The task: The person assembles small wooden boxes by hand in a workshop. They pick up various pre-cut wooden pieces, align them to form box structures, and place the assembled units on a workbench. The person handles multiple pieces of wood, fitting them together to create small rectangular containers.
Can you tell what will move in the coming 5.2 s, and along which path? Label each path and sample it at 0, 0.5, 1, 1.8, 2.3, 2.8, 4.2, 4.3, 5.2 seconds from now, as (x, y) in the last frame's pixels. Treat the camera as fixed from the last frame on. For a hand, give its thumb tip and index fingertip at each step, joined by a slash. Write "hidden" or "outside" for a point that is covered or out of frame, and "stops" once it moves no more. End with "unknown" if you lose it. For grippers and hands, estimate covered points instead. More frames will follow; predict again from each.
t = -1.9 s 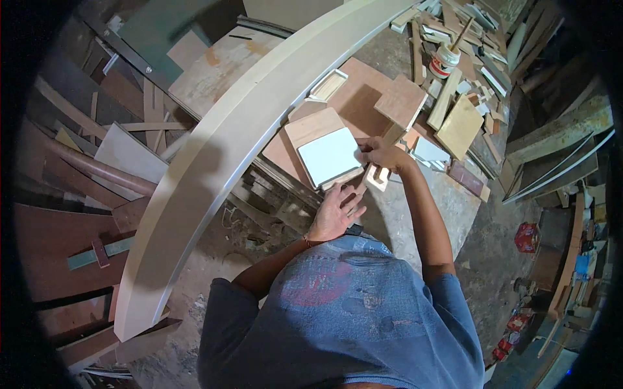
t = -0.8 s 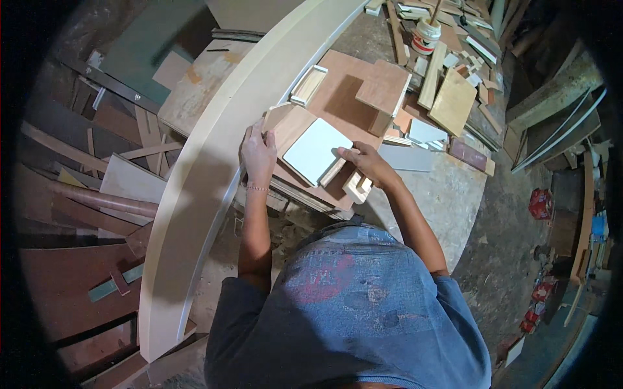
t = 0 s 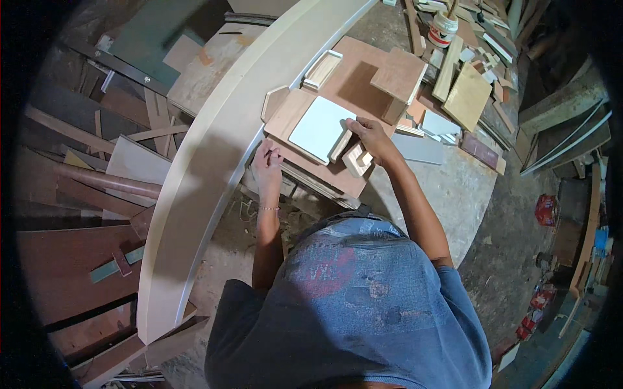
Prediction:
miniature pale wooden bench: (358, 159) (358, 159) (358, 159) (355, 131) (341, 69) (349, 79) stops
left hand: (275, 152)/(269, 141) (282, 147)/(274, 137) (294, 154)/(285, 142) (343, 150)/(339, 132) (344, 84)/(329, 67) (339, 84)/(330, 75) (313, 89)/(320, 75) (313, 89)/(320, 75) (313, 84)/(317, 72)
right hand: (348, 122)/(344, 129) (346, 122)/(346, 132) (363, 119)/(365, 134) (364, 131)/(360, 120) (362, 127)/(360, 116) (376, 137)/(373, 130) (341, 96)/(356, 85) (338, 96)/(364, 79) (353, 94)/(355, 107)

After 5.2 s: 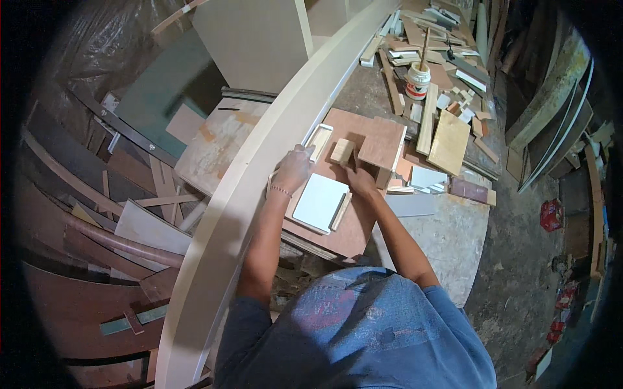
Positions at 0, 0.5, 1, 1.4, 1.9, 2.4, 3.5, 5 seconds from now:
left hand: (309, 161)/(311, 149) (353, 223)/(352, 208) (384, 206)/(369, 193) (382, 188)/(347, 172) (382, 187)/(343, 173) (381, 187)/(345, 173) (384, 188)/(348, 173) (382, 190)/(351, 174)
right hand: (345, 164)/(349, 175) (380, 189)/(374, 185) (427, 188)/(423, 188) (411, 164)/(406, 153) (398, 161)/(390, 138) (398, 164)/(389, 147) (398, 163)/(390, 142) (410, 172)/(405, 154)

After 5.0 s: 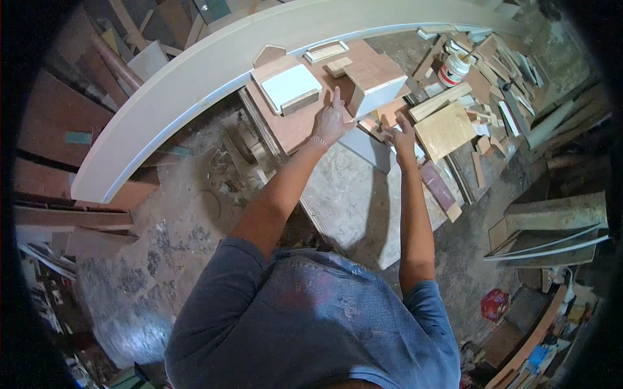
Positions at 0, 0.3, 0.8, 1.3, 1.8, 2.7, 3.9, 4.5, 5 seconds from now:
left hand: (354, 121)/(335, 89) (337, 121)/(332, 102) (322, 50)/(329, 60) (345, 64)/(344, 59) (334, 50)/(343, 60) (337, 52)/(341, 56) (370, 303)/(372, 307) (415, 298)/(417, 299) (478, 247)/(478, 248)
right hand: (392, 130)/(399, 115) (388, 143)/(392, 135) (348, 127)/(352, 124) (347, 127)/(351, 124) (342, 124)/(347, 121) (340, 143)/(347, 139) (366, 303)/(363, 303) (409, 298)/(406, 293) (468, 249)/(466, 245)

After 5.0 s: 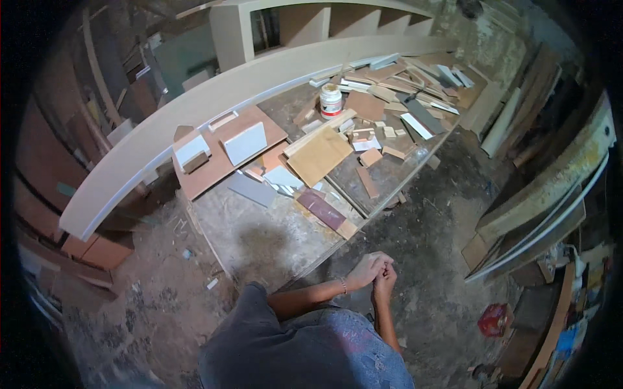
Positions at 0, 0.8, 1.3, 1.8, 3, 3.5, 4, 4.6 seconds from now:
yellowish wooden panel with end strips: (319, 155) (319, 155) (319, 155) (319, 156) (420, 146) (412, 176) (330, 269) (294, 234)
left hand: (382, 259)/(389, 261) (405, 230)/(405, 224) (360, 191)/(360, 187) (323, 168)/(327, 167) (421, 168)/(412, 165) (418, 194)/(400, 200) (331, 305)/(324, 304) (299, 272)/(301, 268)
right hand: (378, 264)/(375, 261) (403, 238)/(398, 233) (396, 197)/(390, 194) (381, 170)/(374, 168) (410, 156)/(399, 154) (395, 176)/(384, 177) (333, 239)/(321, 236) (312, 243)/(302, 242)

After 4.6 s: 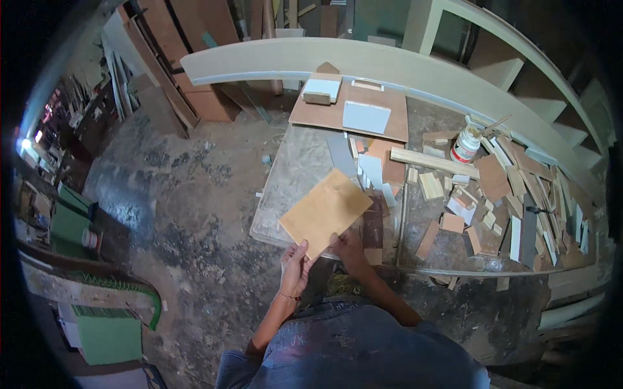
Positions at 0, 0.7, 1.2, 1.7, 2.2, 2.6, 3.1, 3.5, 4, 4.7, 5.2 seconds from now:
yellowish wooden panel with end strips: (325, 213) (351, 185) (366, 177) (379, 169) (403, 154) (422, 125) (408, 109) (406, 107) (407, 106) (404, 95) (410, 94)
left hand: (301, 243)/(307, 242) (335, 216)/(335, 218) (346, 207)/(346, 208) (349, 206)/(352, 213) (339, 201)/(340, 201) (314, 200)/(314, 200) stops
right hand: (332, 234)/(329, 226) (349, 207)/(348, 201) (361, 200)/(365, 191) (375, 191)/(376, 191) (409, 174)/(412, 166) (437, 134)/(441, 130) (416, 107)/(422, 110) (413, 104)/(420, 105) (412, 122)/(420, 105) (409, 107)/(413, 94) (415, 114)/(426, 98)

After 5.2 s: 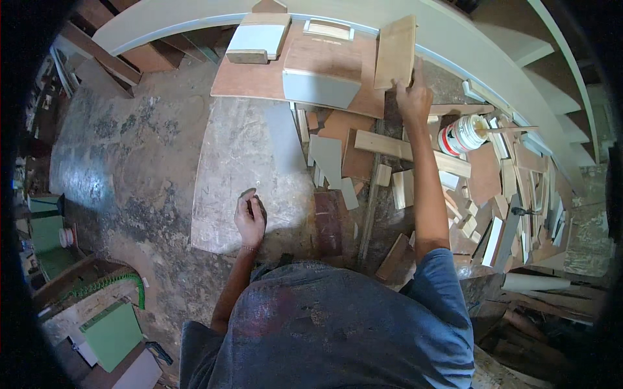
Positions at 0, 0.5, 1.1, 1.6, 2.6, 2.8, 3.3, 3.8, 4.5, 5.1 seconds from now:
yellowish wooden panel with end strips: (395, 53) (418, 79) (256, 167) (244, 187) (245, 182) (253, 172) (261, 176) (255, 177) (296, 216) (324, 228)
left hand: (252, 199)/(251, 193) (253, 197)/(252, 191) (232, 196)/(209, 163) (228, 188)/(225, 171) (218, 181)/(220, 150) (224, 160)/(223, 134) (227, 165)/(228, 137) (235, 175)/(240, 162) (275, 201)/(284, 191) (307, 220)/(311, 206)
right hand: (399, 81)/(420, 61) (410, 114)/(415, 108) (310, 192)/(298, 178) (270, 227)/(261, 212) (268, 179)/(277, 165) (273, 171)/(280, 161) (282, 177)/(289, 169) (288, 186)/(296, 176) (392, 251)/(404, 255) (398, 244)/(403, 243)

